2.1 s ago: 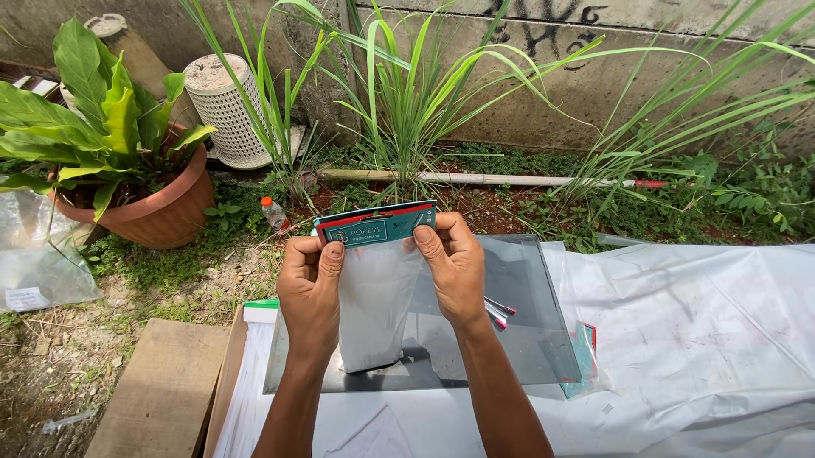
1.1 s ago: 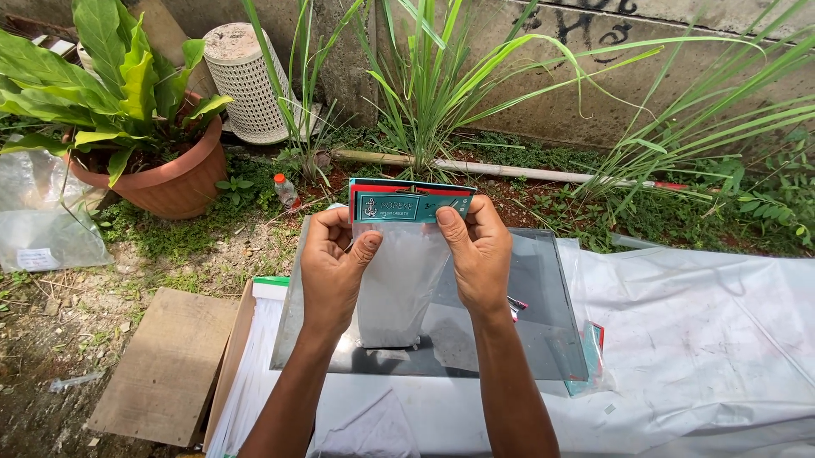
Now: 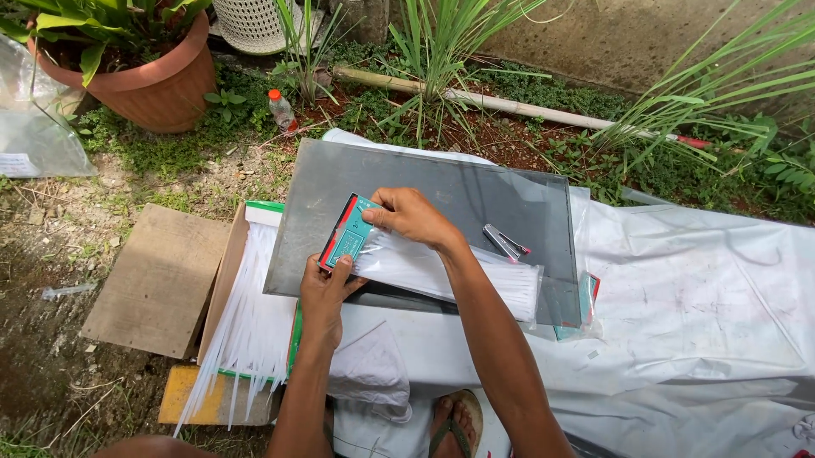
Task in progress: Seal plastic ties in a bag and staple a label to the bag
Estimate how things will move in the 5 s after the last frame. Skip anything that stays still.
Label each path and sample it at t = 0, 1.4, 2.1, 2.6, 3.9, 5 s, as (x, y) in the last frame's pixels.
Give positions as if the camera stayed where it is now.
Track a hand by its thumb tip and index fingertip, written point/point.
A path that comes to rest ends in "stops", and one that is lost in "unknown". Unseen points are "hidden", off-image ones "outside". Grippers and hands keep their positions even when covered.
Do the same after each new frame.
small metal stapler with pink tips: (504, 243) (500, 248) (424, 196) (362, 204) (355, 215) (351, 215)
left hand: (348, 254)/(340, 254) (348, 271)/(344, 271) stops
right hand: (363, 215)/(375, 220) (465, 238)/(478, 210) (419, 194)/(430, 172) (362, 198)/(363, 194) (350, 232)/(354, 213) (352, 230)/(351, 210)

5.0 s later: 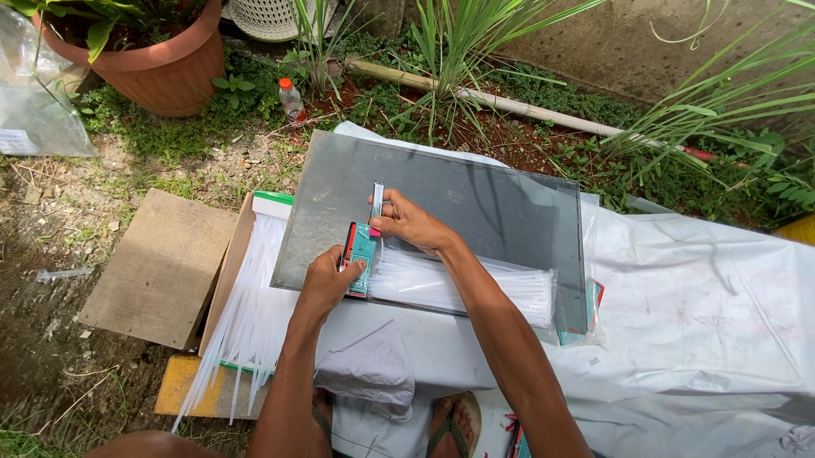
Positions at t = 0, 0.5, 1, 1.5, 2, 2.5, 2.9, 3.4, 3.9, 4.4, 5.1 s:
left hand: (361, 265)/(358, 263) (361, 267)/(359, 266) (362, 265)/(359, 265) (362, 267)/(359, 266) (362, 266)/(359, 266) (362, 265)/(359, 266) (362, 264)/(360, 266) (364, 266)/(360, 266) (373, 249)/(365, 257) stops
right hand: (370, 223)/(369, 203) (376, 223)/(377, 207) (379, 228)/(380, 207) (375, 230)/(375, 207) (398, 235)/(399, 214) (374, 230)/(379, 229) (372, 218)/(378, 216) (371, 233)/(378, 231) (370, 236)/(378, 233) (380, 232)/(387, 214) (376, 213)/(377, 206)

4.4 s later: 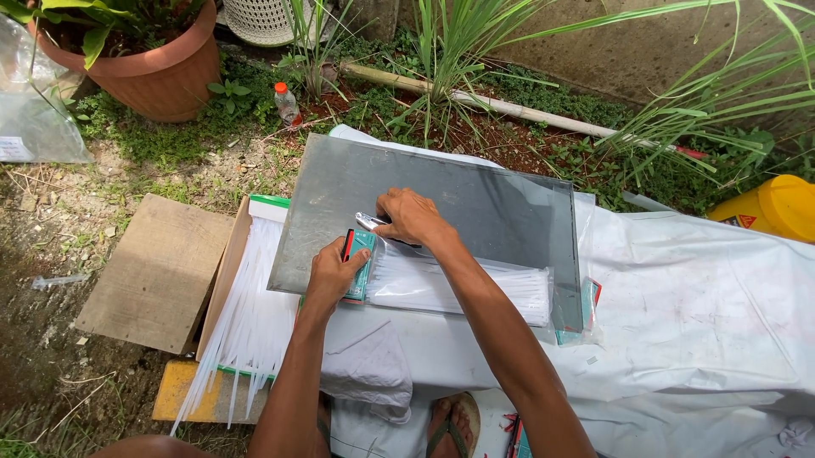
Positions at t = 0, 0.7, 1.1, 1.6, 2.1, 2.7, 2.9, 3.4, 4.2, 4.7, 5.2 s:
small metal stapler with pink tips: (372, 223) (373, 210) (380, 209) (388, 208) (383, 211) (380, 217) (377, 217) (377, 217) (372, 217) (374, 210) (368, 207)
left hand: (367, 250)/(362, 257) (370, 250)/(363, 257) (369, 251)/(363, 257) (368, 249)/(361, 255) (369, 250)/(363, 255) (369, 249)/(363, 255) (368, 249)/(362, 256) (367, 250)/(360, 257) (366, 251)/(359, 256) (369, 243)/(359, 250) (369, 233)/(361, 246)
right hand: (375, 233)/(383, 215) (371, 214)/(373, 207) (374, 215)/(377, 201) (386, 211)/(388, 197) (378, 216)/(377, 200) (374, 229)/(373, 203) (371, 233)/(372, 203) (368, 241)/(371, 236) (365, 240)/(379, 245) (366, 230)/(380, 239) (363, 226)/(376, 235)

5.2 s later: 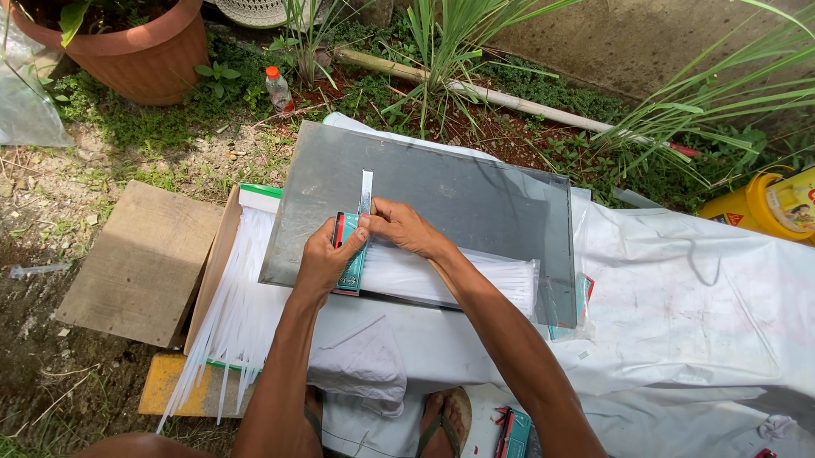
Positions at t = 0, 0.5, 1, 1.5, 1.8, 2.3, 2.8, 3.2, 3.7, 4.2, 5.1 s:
clear bag of white cable ties with teal label: (430, 272) (433, 275) (432, 276) (427, 271) (424, 266) (410, 240) (409, 215) stops
small metal stapler with pink tips: (365, 200) (386, 190) (404, 207) (413, 194) (360, 296) (405, 230) (405, 234) (365, 301) (363, 299) (378, 268) (358, 269)
left hand: (367, 227)/(358, 240) (361, 238)/(350, 244) (349, 272)/(335, 254) (340, 261)/(323, 242) (339, 252)/(331, 242) (329, 261)/(316, 256) (340, 244)/(329, 242) (343, 252)/(329, 242) (342, 256)/(327, 244) (337, 253)/(317, 243) (339, 254)/(317, 238)
right hand: (360, 220)/(373, 228) (371, 206)/(384, 213) (425, 206)/(418, 195) (420, 206)/(421, 191) (370, 311)/(378, 305) (404, 246)/(408, 238) (404, 231)/(394, 232) (361, 288)/(355, 299) (362, 282)/(346, 293) (379, 278)/(374, 259) (340, 284)/(355, 268)

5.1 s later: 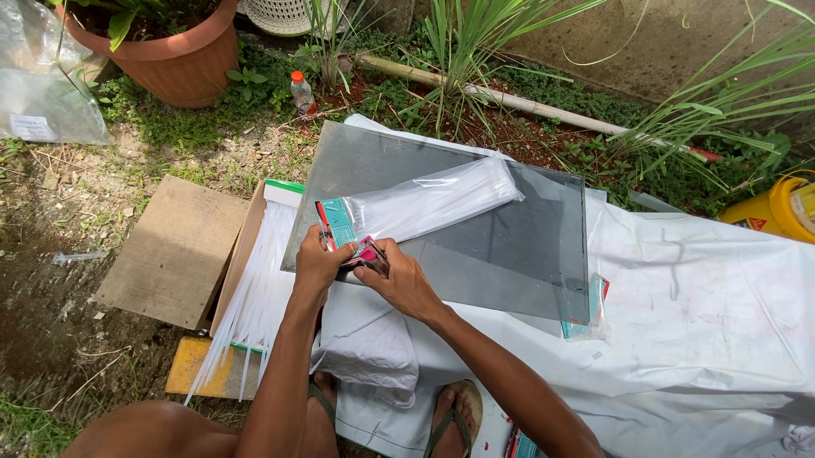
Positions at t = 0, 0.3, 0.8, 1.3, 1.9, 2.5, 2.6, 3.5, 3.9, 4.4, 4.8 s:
small metal stapler with pink tips: (373, 257) (373, 281) (371, 275) (370, 272) (366, 268) (368, 271) (369, 269) (360, 264) (357, 265) (359, 270) (363, 268)
left hand: (355, 245)/(334, 230) (356, 235)/(335, 219) (352, 235)/(337, 221) (353, 237)/(337, 220) (352, 237)/(335, 220) (355, 238)/(338, 220) (356, 239)/(338, 220) (353, 231)/(337, 216) (349, 226)/(337, 219) (359, 234)/(354, 244) (362, 240)/(360, 249)
right hand: (355, 270)/(370, 257) (373, 257)/(354, 276) (374, 247)/(350, 265) (377, 244)/(351, 262) (361, 257)/(367, 255) (369, 246)/(355, 262) (369, 245)/(356, 262) (358, 234)/(346, 249) (355, 234)/(351, 246) (354, 237)/(352, 249) (358, 247)/(359, 254)

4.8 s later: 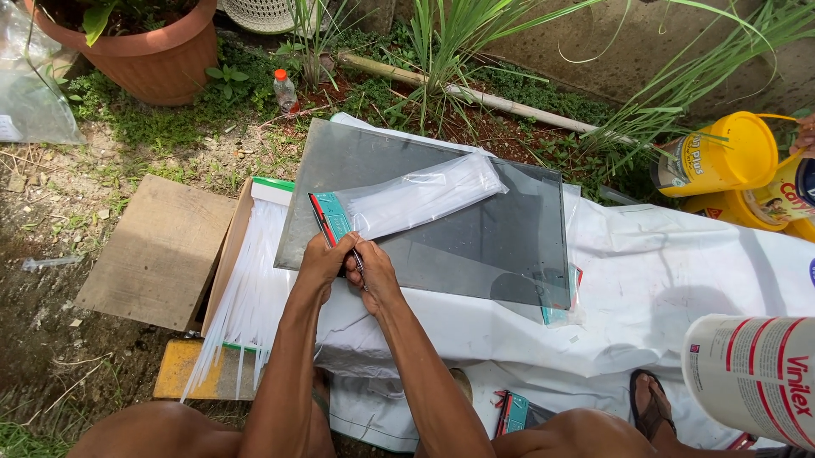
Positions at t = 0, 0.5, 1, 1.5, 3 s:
clear bag of white cable ties with teal label: (409, 200) (411, 201) (411, 201) (409, 200) (460, 197)
small metal stapler with pink tips: (358, 261) (379, 276) (412, 249) (425, 256) (425, 256)
left hand: (355, 234)/(353, 243) (346, 225)/(336, 222) (347, 227)/(337, 223) (343, 216)/(334, 216) (433, 238)/(426, 209)
right hand: (353, 240)/(354, 247) (363, 258)/(367, 275) (399, 256)/(413, 240) (407, 198)/(405, 159) (433, 200)/(444, 175)

